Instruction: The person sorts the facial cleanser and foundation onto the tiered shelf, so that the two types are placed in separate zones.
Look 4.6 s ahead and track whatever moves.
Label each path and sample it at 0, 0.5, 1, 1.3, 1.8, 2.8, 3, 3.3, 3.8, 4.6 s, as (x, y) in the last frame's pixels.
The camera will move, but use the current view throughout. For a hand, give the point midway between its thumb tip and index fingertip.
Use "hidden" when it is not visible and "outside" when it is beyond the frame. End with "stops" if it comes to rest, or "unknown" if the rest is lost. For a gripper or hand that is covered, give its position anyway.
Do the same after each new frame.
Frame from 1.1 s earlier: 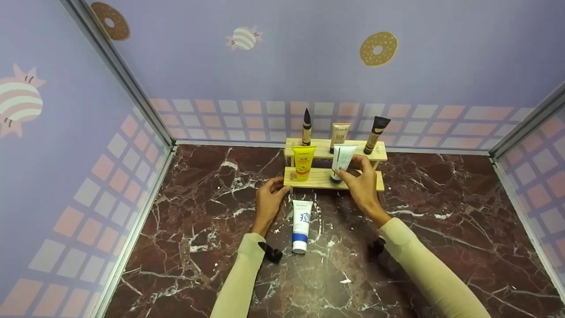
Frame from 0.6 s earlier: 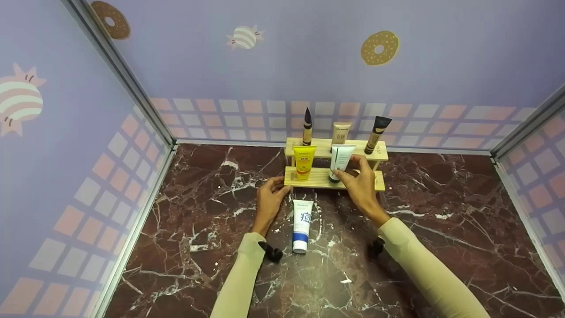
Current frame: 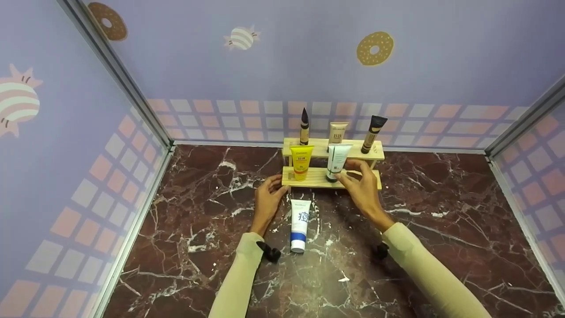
right hand: (339, 166) (342, 178) (343, 188) (338, 196) (329, 204) (310, 211) (307, 212) (303, 214) (300, 214) (294, 215)

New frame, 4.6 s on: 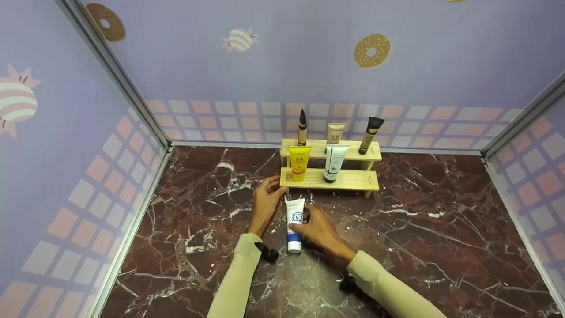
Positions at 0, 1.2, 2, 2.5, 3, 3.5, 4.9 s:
white and blue cleanser tube: (295, 225) (313, 223) (328, 221) (339, 220) (352, 218) (365, 208) (371, 175)
right hand: (292, 215) (308, 215) (326, 213) (336, 213) (350, 210) (363, 201) (372, 170)

